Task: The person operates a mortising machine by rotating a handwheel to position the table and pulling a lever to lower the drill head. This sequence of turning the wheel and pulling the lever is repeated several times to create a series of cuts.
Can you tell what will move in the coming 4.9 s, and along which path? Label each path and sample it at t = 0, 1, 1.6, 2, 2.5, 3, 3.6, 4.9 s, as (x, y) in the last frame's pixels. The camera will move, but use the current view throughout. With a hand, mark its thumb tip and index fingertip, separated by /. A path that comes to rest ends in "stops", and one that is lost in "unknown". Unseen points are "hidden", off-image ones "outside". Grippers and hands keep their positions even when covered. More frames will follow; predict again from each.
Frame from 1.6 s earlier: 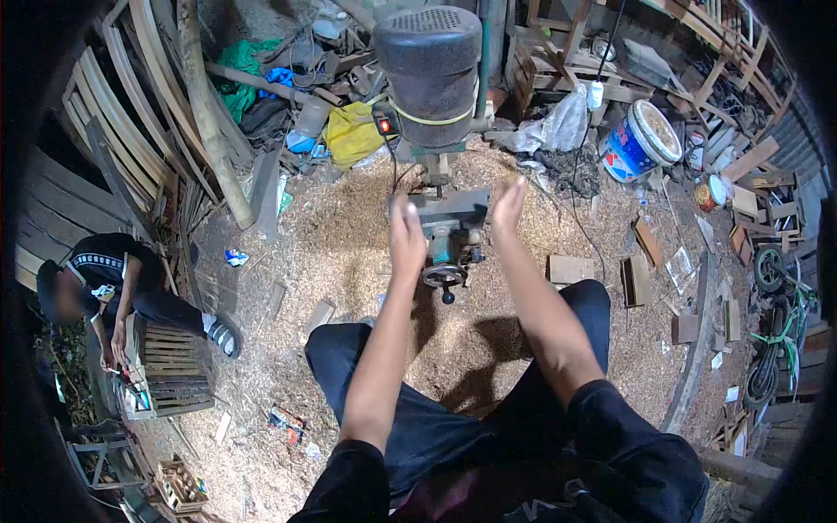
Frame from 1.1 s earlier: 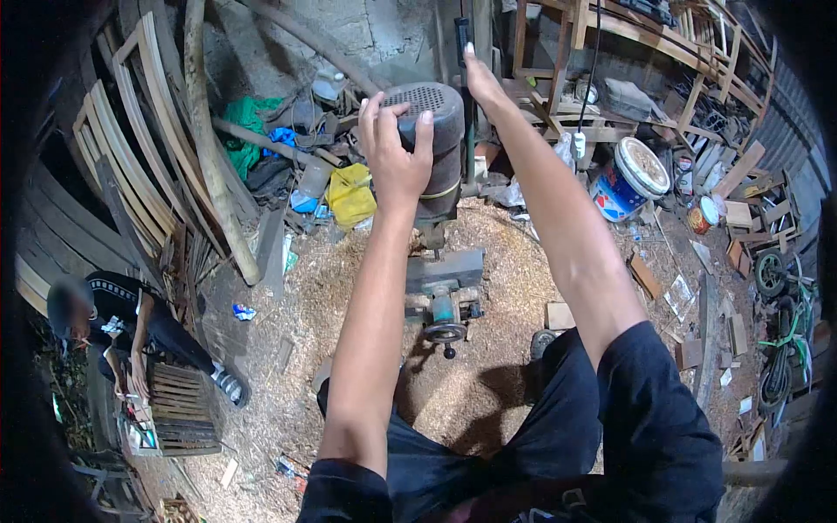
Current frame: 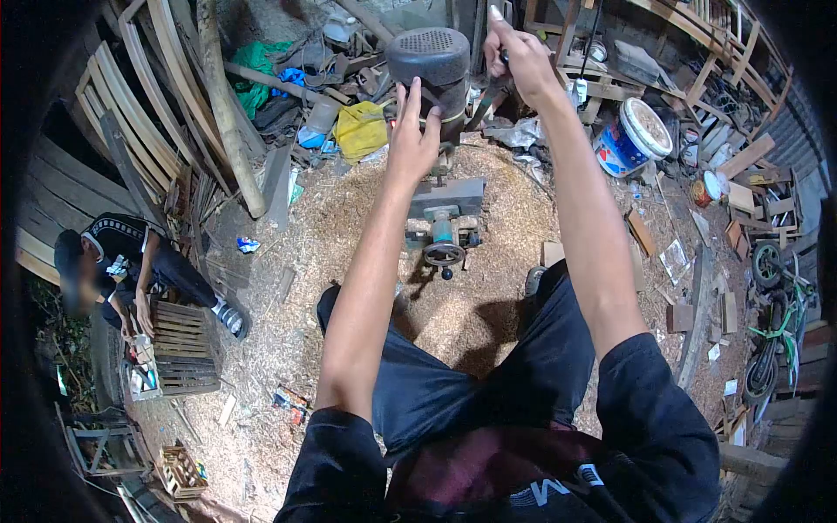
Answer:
long feed lever with black grip: (494, 85) (503, 96) (498, 128) (500, 100) (474, 59) stops
left hand: (435, 109)/(412, 75) (449, 92)/(425, 52) (452, 97)/(427, 55) (455, 90)/(427, 49) (448, 103)/(424, 60) (424, 245)/(421, 250) (425, 249)/(423, 246) (424, 226)/(424, 227)
right hand: (493, 17)/(493, 57) (494, 67)/(503, 91) (501, 116)/(515, 140) (504, 50)/(500, 83) (489, 36)/(493, 36) (437, 276)/(460, 238) (439, 270)/(456, 272) (477, 223)/(488, 230)

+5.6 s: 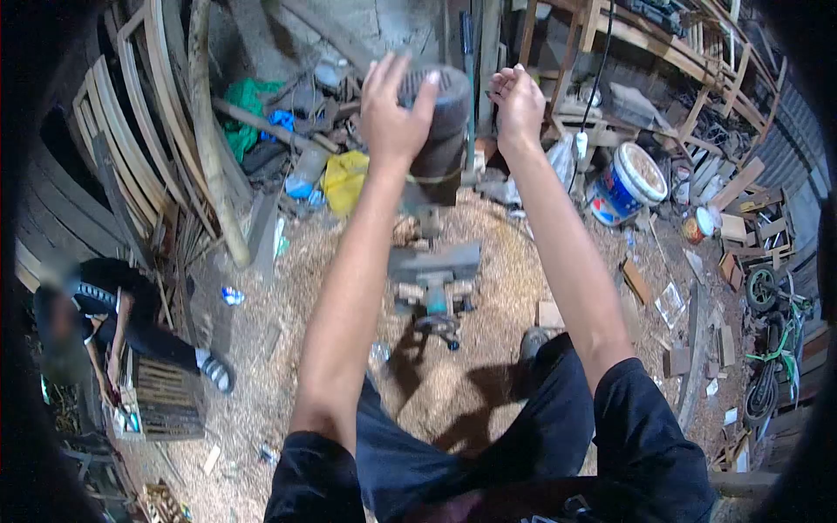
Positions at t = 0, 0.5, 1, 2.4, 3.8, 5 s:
long feed lever with black grip: (468, 72) (468, 72) (488, 95) (489, 191) (473, 122) (473, 122)
mortiser drill head with gray motor: (434, 128) (434, 128) (433, 134) (424, 143) (425, 132) (425, 132)
left hand: (423, 76)/(407, 57) (413, 88)/(412, 60) (417, 99)/(410, 73) (439, 192)/(400, 150) (428, 198)/(396, 156) (423, 346)/(419, 313)
right hand: (518, 66)/(501, 73) (498, 3)/(460, 30) (475, 22)/(497, 50) (516, 192)/(521, 214) (490, 108)/(491, 113) (450, 343)/(465, 347)

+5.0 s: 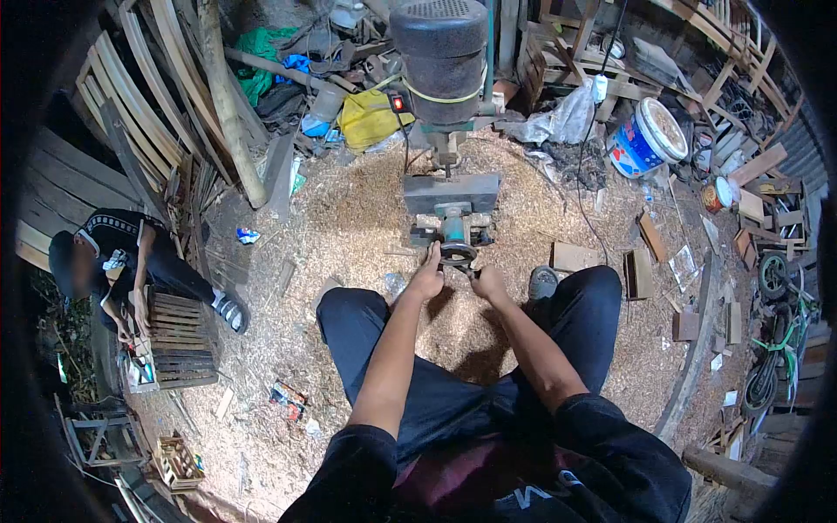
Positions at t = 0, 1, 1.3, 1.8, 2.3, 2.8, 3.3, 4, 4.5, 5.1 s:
long feed lever with black grip: (490, 46) (490, 46) (490, 46) outside outside (523, 48) (514, 60) (507, 61) (506, 74) (510, 87)
left hand: (437, 274)/(434, 241) (392, 90)/(384, 79) (423, 8)/outside (415, 11)/(396, 1) (416, 16)/(399, 4) (443, 57)/(402, 32) (458, 103)/(426, 60) (456, 114)/(426, 62) stops
right hand: (464, 273)/(479, 279) (510, 101)/(512, 107) (494, 21)/(506, 32) outside outside outside/(518, 26) (520, 8)/(520, 35) (526, 21)/(526, 50) (527, 32)/(529, 64) (532, 56)/(531, 83)

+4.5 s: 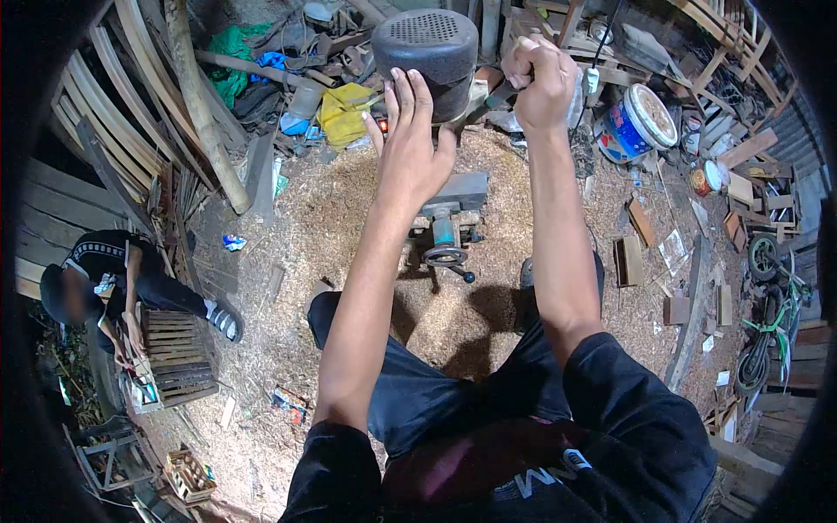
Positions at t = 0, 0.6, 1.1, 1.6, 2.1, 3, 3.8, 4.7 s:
long feed lever with black grip: (502, 92) (505, 103) (502, 122) (503, 111) (481, 42) (475, 51) stops
left hand: (443, 130)/(410, 72) (444, 131)/(411, 72) (440, 132)/(412, 73) (439, 131)/(411, 71) (445, 105)/(411, 44) (435, 268)/(432, 242) (438, 280)/(427, 240) (436, 275)/(431, 244)
right hand: (525, 40)/(526, 76) (530, 69)/(527, 98) (536, 133)/(528, 146) (533, 83)/(522, 113) outside (459, 275)/(472, 278) (465, 275)/(476, 278) (471, 267)/(483, 269)

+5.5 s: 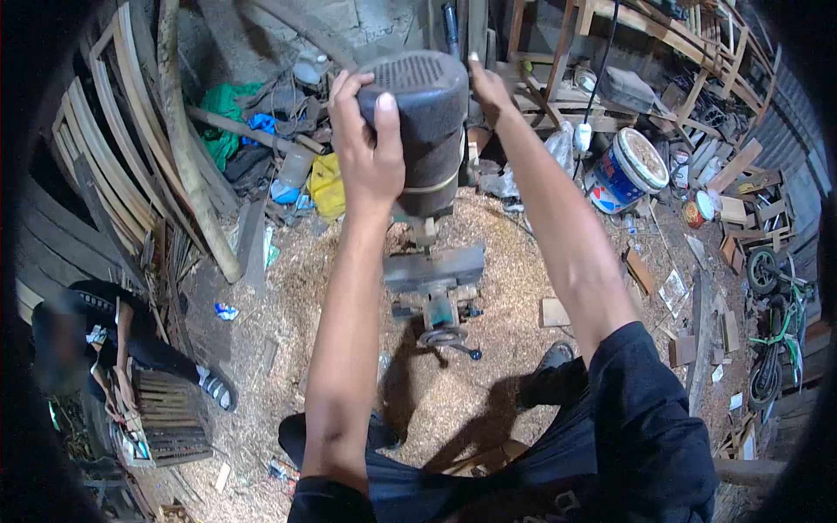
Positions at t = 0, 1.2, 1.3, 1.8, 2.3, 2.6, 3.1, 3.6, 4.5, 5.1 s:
long feed lever with black grip: (455, 46) (488, 103) (486, 120) (494, 157) (499, 173) (500, 186) (500, 208) (492, 140) (465, 113) (465, 113)
left hand: (383, 101)/(365, 77) (399, 153)/(369, 110) (414, 178)/(368, 125) (436, 222)/(392, 154) (436, 227)/(393, 159) (436, 227)/(394, 159) (434, 230)/(396, 160) (437, 215)/(395, 147) (434, 363)/(419, 329) (437, 365)/(420, 329)
right hand: (469, 56)/(467, 78) (499, 14)/(485, 42) (500, 22)/(483, 52) (509, 80)/(508, 113) (522, 122)/(522, 162) (525, 154)/(526, 191) (529, 218)/(526, 240) (533, 69)/(496, 90) (473, 344)/(482, 342) (474, 353)/(480, 352)

